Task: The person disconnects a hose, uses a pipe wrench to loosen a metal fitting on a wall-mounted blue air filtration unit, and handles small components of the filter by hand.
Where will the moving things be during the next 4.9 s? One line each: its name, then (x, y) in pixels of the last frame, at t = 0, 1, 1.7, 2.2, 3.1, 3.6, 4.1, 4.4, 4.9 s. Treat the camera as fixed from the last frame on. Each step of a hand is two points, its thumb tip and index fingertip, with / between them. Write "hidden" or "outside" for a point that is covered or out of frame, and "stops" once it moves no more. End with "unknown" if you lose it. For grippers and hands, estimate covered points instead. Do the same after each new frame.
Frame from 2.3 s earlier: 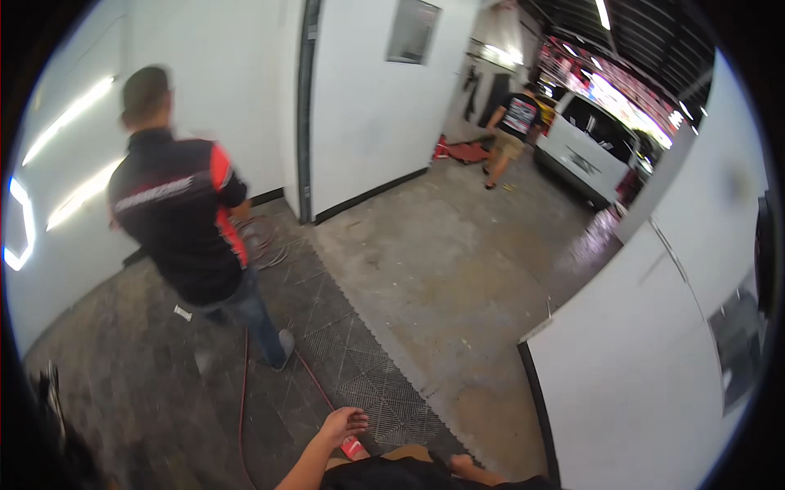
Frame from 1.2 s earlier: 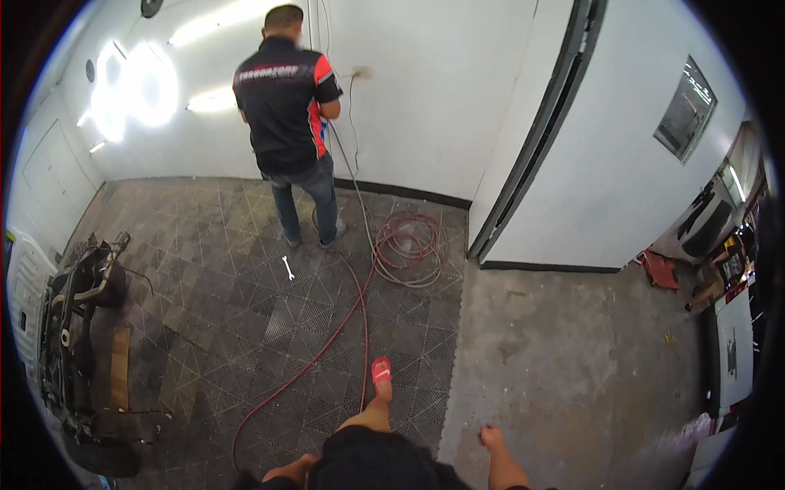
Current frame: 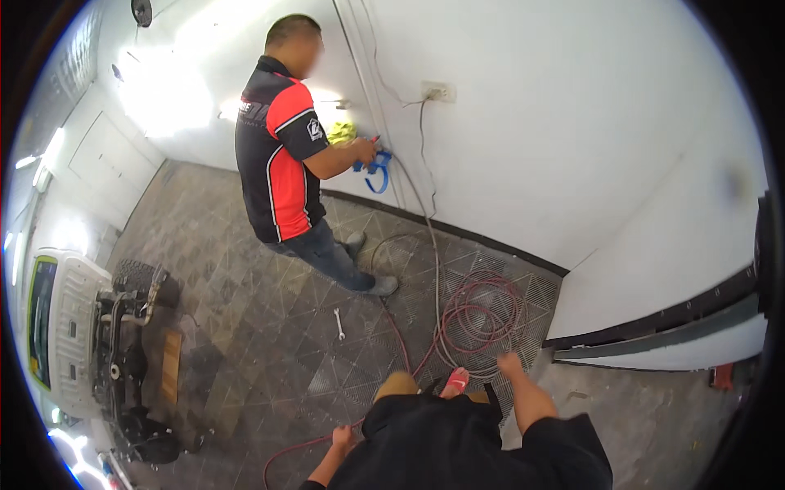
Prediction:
red pipe wrench: (373, 143) (373, 143) (373, 143) (356, 150) (364, 160) (370, 159) (370, 160) (377, 176) (365, 154)
left hand: (352, 436)/(349, 431) (339, 315)/(343, 319) (351, 295)/(352, 300) (355, 298)/(357, 303) (356, 307)/(358, 309) (346, 310)/(349, 313) (334, 293)/(339, 295) (339, 267)/(345, 272) (334, 224)/(340, 229)
right hand: (490, 356)/(493, 356) (405, 206)/(405, 211) (366, 166)/(364, 180) (357, 174)/(359, 184) (362, 179)/(363, 182) (369, 175)/(370, 178) (374, 180)/(379, 177) (379, 188)/(382, 191) (369, 160)/(374, 167)

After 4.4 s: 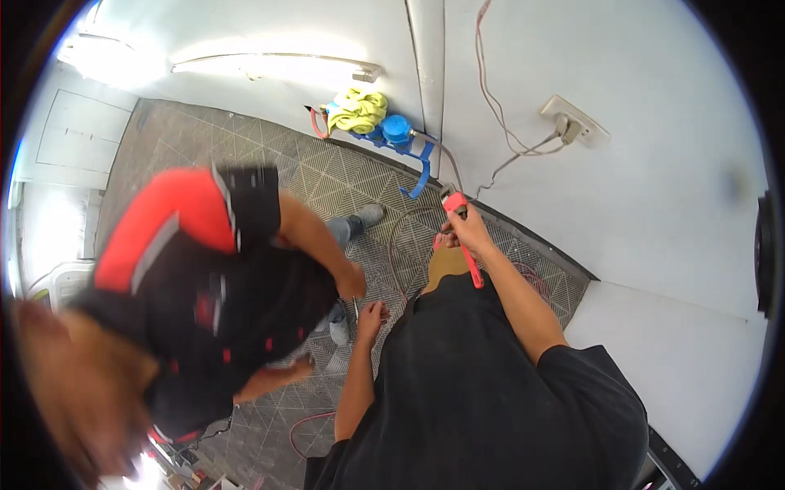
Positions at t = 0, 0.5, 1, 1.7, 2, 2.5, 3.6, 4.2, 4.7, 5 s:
red pipe wrench: (461, 230) (444, 165) (435, 142) (426, 149) (425, 150) (415, 156) (425, 141) (420, 164) (420, 158) (417, 167)
left hand: (379, 302)/(385, 303) (372, 246)/(380, 248) (383, 211)/(392, 216) (377, 195)/(379, 194) (405, 142)/(410, 122) (420, 150)/(422, 130) (419, 144)/(417, 130) (418, 138)/(417, 131) (420, 145)/(418, 130) (420, 147)/(420, 128)
right hand: (450, 213)/(451, 208) (435, 146)/(440, 154) (434, 134)/(441, 141) (431, 141)/(440, 148) (425, 143)/(440, 146) (422, 156)/(434, 151) (427, 141)/(433, 144) (427, 158)/(438, 156) (427, 152)/(432, 156) (426, 165)/(427, 169)

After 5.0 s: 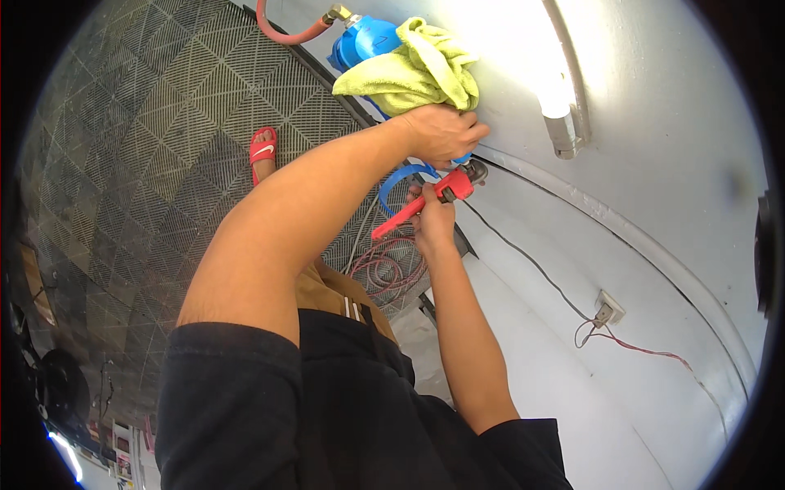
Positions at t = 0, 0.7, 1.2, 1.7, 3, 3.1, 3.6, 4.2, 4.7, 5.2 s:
red pipe wrench: (429, 201) (429, 198) (429, 198) (415, 212) (427, 172) (425, 177) (435, 180) (435, 181) (448, 191) (361, 191)
reddish-grey air hose with metal fitting: hidden hidden hidden hidden (427, 219) (427, 219) hidden hidden hidden (434, 204)
left hand: (438, 160)/(458, 136) (441, 156)/(456, 137) (454, 153)/(453, 144) (446, 185)/(465, 169) (413, 200)/(398, 194) (412, 202)/(398, 195) (426, 208)/(415, 192) (422, 216)/(418, 203) (433, 226)/(429, 216) (367, 250)/(361, 237)
right hand: (429, 184)/(425, 186) (455, 167)/(442, 172) (444, 174)/(437, 178) (447, 173)/(435, 180) (434, 165)/(445, 176) (437, 169)/(447, 181) (442, 168)/(436, 183) (447, 174)/(448, 189) (455, 178)/(464, 192) (461, 162)/(466, 154)

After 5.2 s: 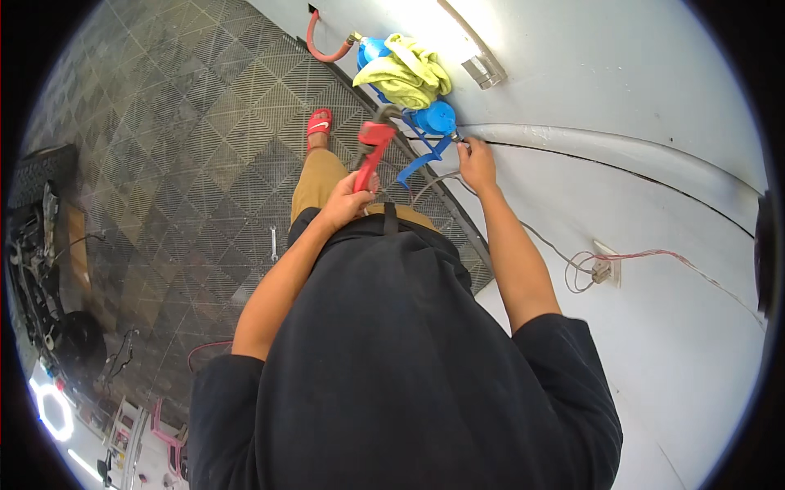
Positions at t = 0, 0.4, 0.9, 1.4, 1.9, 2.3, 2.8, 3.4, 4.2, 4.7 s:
red pipe wrench: (372, 152) (276, 181) (270, 186) (267, 188) (268, 187) (274, 192) (271, 194) (269, 206) (278, 200) (277, 207)
reddish-grey air hose with metal fitting: (439, 179) (442, 183) (446, 190) (462, 181) (447, 195) (467, 180) (482, 177) (471, 175) (469, 176) (451, 137)
left hand: (375, 198)/(371, 188) (302, 189)/(296, 193) (285, 187)/(276, 201) (281, 190)/(272, 201) (281, 189)/(273, 199) (287, 201)/(281, 204) (284, 197)/(276, 206) (281, 211)/(276, 214) (293, 212)/(288, 210) (291, 216)/(286, 214)
right hand: (459, 144)/(464, 140) (448, 137)/(450, 135) (446, 137)/(451, 134) (447, 135)/(444, 141) (449, 139)/(455, 133) (444, 139)/(440, 146) (444, 137)/(451, 133) (453, 133)/(442, 143) (455, 132)/(441, 148) (442, 137)/(446, 132)

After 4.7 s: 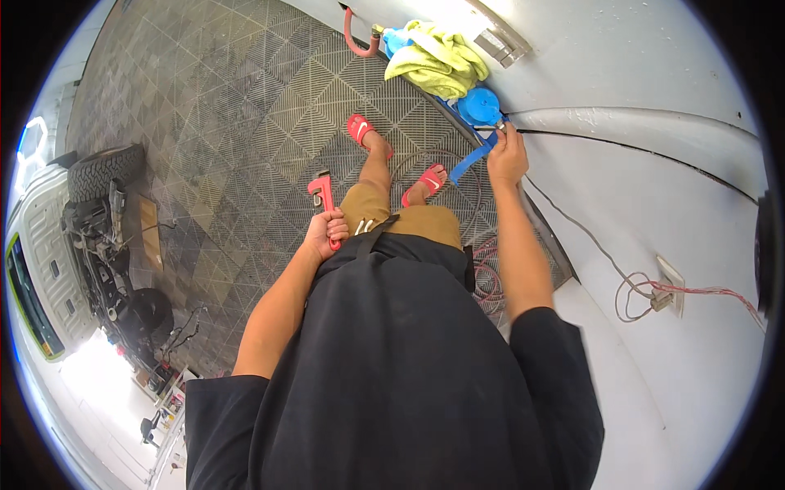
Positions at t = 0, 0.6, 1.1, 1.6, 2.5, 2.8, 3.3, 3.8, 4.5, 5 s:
red pipe wrench: (326, 203) (333, 201) (331, 200) (336, 180) (358, 227) (378, 243) (421, 241) (418, 203) (505, 165) (493, 156)
reddish-grey air hose with metal fitting: (503, 129) (520, 166) (531, 172) (518, 168) (508, 141) (510, 135) (519, 158) (517, 141) (521, 154) (519, 149)
left hand: (341, 212)/(335, 210) (346, 213)/(342, 212) (345, 211)/(340, 211) (351, 193)/(342, 193) (367, 240)/(363, 235) (387, 259)/(384, 253) (431, 267)/(426, 261) (429, 226)/(428, 222) (530, 187)/(526, 184) (526, 171)/(520, 174)
right hand: (494, 129)/(498, 123) (507, 121)/(495, 136) (494, 128)/(499, 127) (508, 124)/(499, 133) (504, 141)/(509, 131) (509, 138)/(516, 128) (512, 140)/(505, 140) (509, 138)/(514, 130) (522, 146)/(517, 142) (513, 117)/(498, 131)

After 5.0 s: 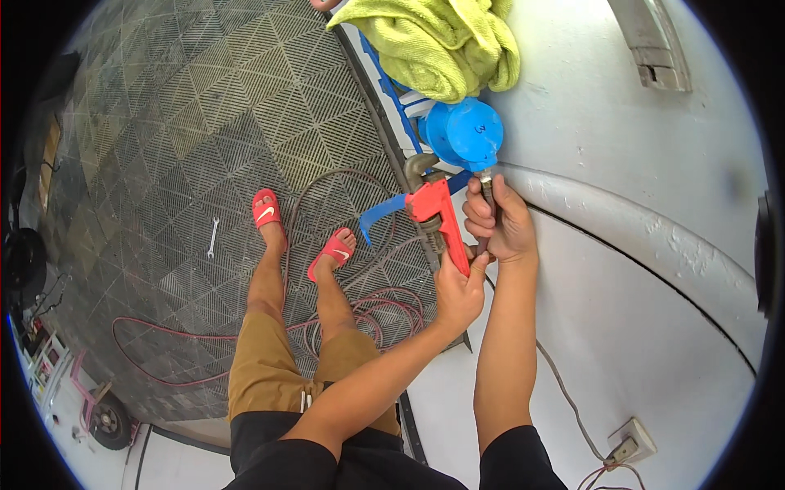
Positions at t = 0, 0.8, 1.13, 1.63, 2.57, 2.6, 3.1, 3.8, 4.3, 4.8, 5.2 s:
red pipe wrench: (438, 212) (426, 221) (413, 226) (350, 234) (311, 134) (315, 134) (309, 133) (297, 169) stops
reddish-grey air hose with metal fitting: (488, 220) (491, 200) (466, 247) (475, 246) (471, 248) (467, 246) (463, 242) (487, 218) (521, 210) (506, 219) (523, 221)
left hand: (482, 252)/(469, 252) (478, 260)/(464, 253) (446, 276)/(437, 280) (360, 295)/(361, 286) (286, 156)/(287, 153) (287, 153)/(288, 149) (297, 140)/(293, 134) (475, 161)/(502, 151) (486, 167)/(502, 154) (491, 186)/(498, 175) (499, 191)/(508, 187)
right hand: (503, 174)/(470, 185) (470, 184)/(477, 187) (500, 183)/(494, 177) (505, 178)/(480, 185) (549, 214)/(518, 222) (552, 213)/(516, 227) (504, 195)/(483, 199) (497, 218)/(463, 207) (527, 234)/(533, 228) (489, 238)/(493, 226) (517, 251)/(526, 242)

